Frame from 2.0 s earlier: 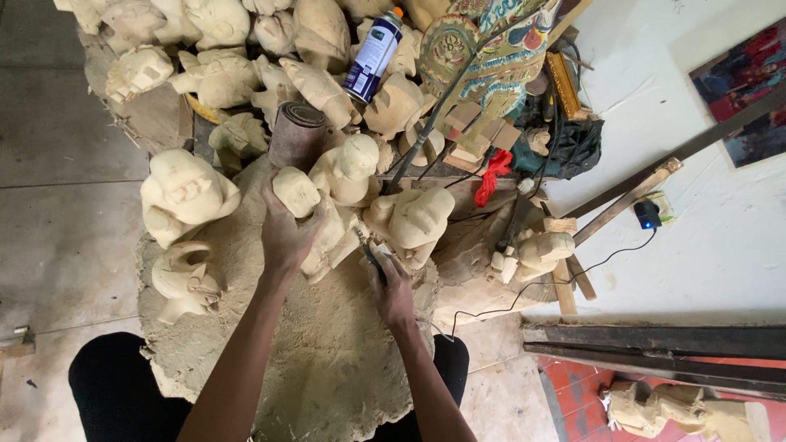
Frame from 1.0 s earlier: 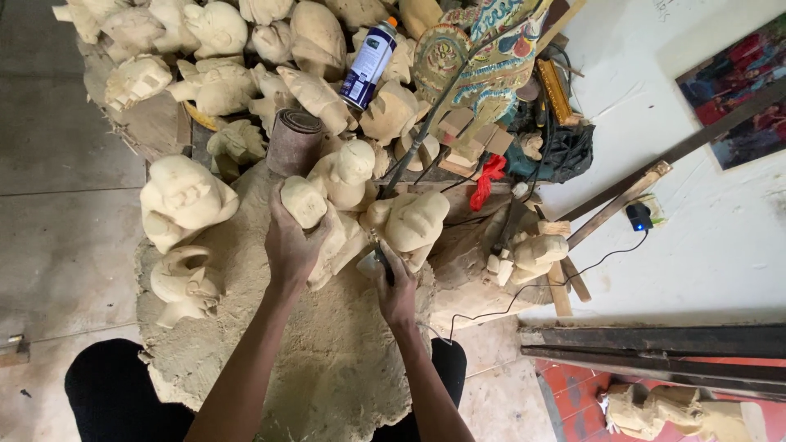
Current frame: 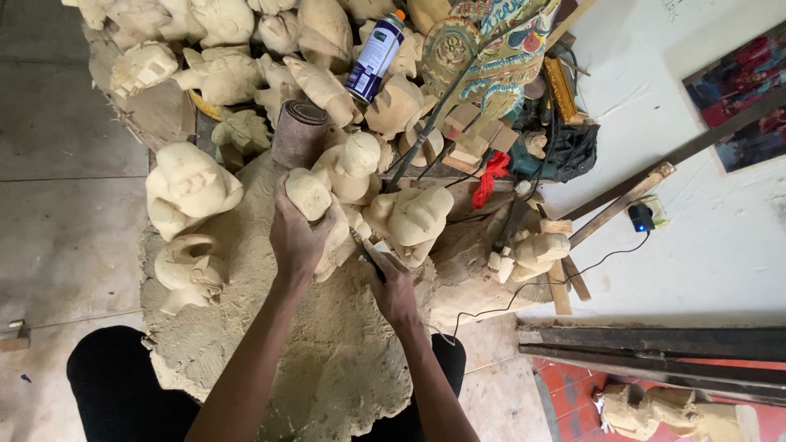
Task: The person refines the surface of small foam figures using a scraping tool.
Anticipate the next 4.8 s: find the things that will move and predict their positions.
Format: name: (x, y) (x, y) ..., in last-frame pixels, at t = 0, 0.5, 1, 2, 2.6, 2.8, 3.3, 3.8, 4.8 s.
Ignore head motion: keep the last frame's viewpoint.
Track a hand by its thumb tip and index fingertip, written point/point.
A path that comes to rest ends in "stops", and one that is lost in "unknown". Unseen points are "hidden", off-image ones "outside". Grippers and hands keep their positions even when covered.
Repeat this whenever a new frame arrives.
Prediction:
dark-handled scraping tool: (370, 258) (362, 243) (367, 252) (371, 251) (365, 240) (365, 239) (367, 238) (369, 242) (365, 253)
left hand: (337, 203)/(288, 175) (336, 210)/(288, 178) (339, 213)/(292, 180) (338, 210)/(289, 178) (343, 213)/(296, 179) (346, 212)/(299, 178) (349, 218)/(305, 180) (347, 219)/(304, 180) (342, 214)/(295, 179)

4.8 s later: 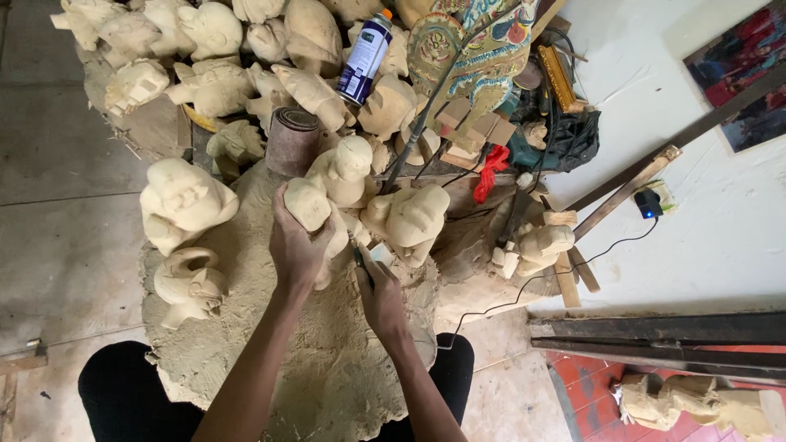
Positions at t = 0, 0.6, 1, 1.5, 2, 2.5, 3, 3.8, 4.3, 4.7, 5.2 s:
dark-handled scraping tool: (359, 257) (359, 249) (361, 246) (368, 250) (364, 252) (360, 263) (357, 249) (372, 258) (375, 262) (365, 270) (364, 276)
left hand: (335, 219)/(285, 187) (338, 217)/(288, 184) (342, 223)/(296, 185) (344, 224)/(300, 186) (345, 226)/(302, 188) (338, 218)/(292, 182) (335, 219)/(287, 184) (329, 212)/(279, 180) (326, 214)/(275, 181) (333, 214)/(284, 180) (332, 217)/(284, 179)
right hand: (359, 269)/(360, 245) (357, 262)/(356, 246) (361, 262)/(359, 235) (366, 260)/(367, 238) (361, 265)/(361, 241) (360, 276)/(358, 263) (355, 262)/(354, 248) (367, 270)/(372, 243) (366, 269)/(369, 245) (359, 279)/(359, 260) (356, 283)/(353, 263)

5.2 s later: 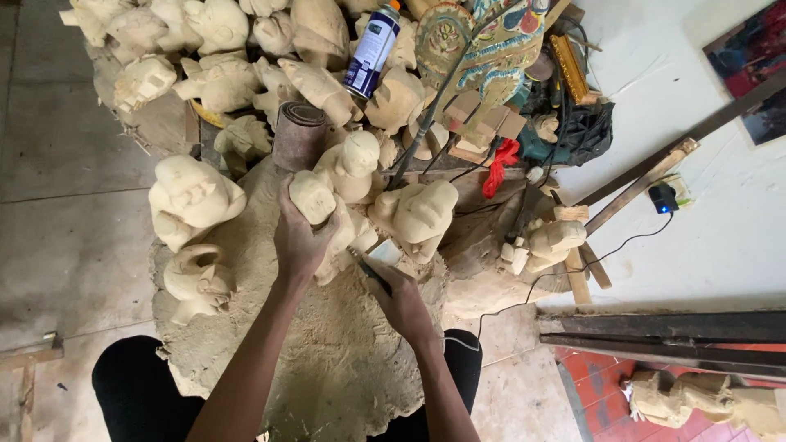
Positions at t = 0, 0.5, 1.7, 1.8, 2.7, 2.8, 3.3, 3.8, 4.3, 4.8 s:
dark-handled scraping tool: (372, 273) (371, 275) (360, 273) (365, 272) (376, 263) (376, 266) (376, 262) (380, 258) stops
right hand: (364, 279)/(361, 260) (358, 280)/(356, 260) (360, 279)/(351, 264) (363, 279)/(356, 262) (375, 269)/(369, 253) (372, 271)/(367, 255) (376, 267)/(369, 250) (380, 264)/(375, 245) stops

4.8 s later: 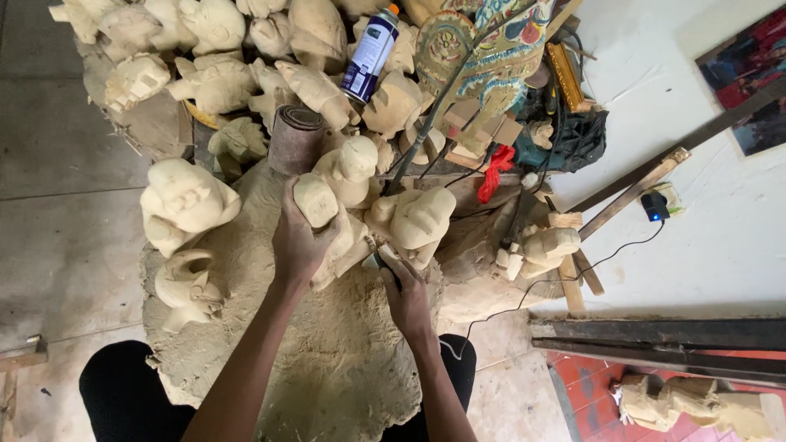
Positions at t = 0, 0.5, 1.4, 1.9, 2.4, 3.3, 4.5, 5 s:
dark-handled scraping tool: (383, 265) (374, 276) (364, 285) (361, 292) (372, 276) (361, 285) stops
left hand: (343, 220)/(298, 179) (346, 218)/(302, 180) (346, 214)/(302, 175) (349, 214)/(305, 174) (344, 219)/(299, 181) (350, 227)/(325, 184) stops
right hand: (383, 269)/(379, 252) (373, 282)/(368, 265) (361, 291)/(355, 273) (356, 295)/(349, 285) (375, 286)/(369, 267) (353, 292)/(349, 271) stops

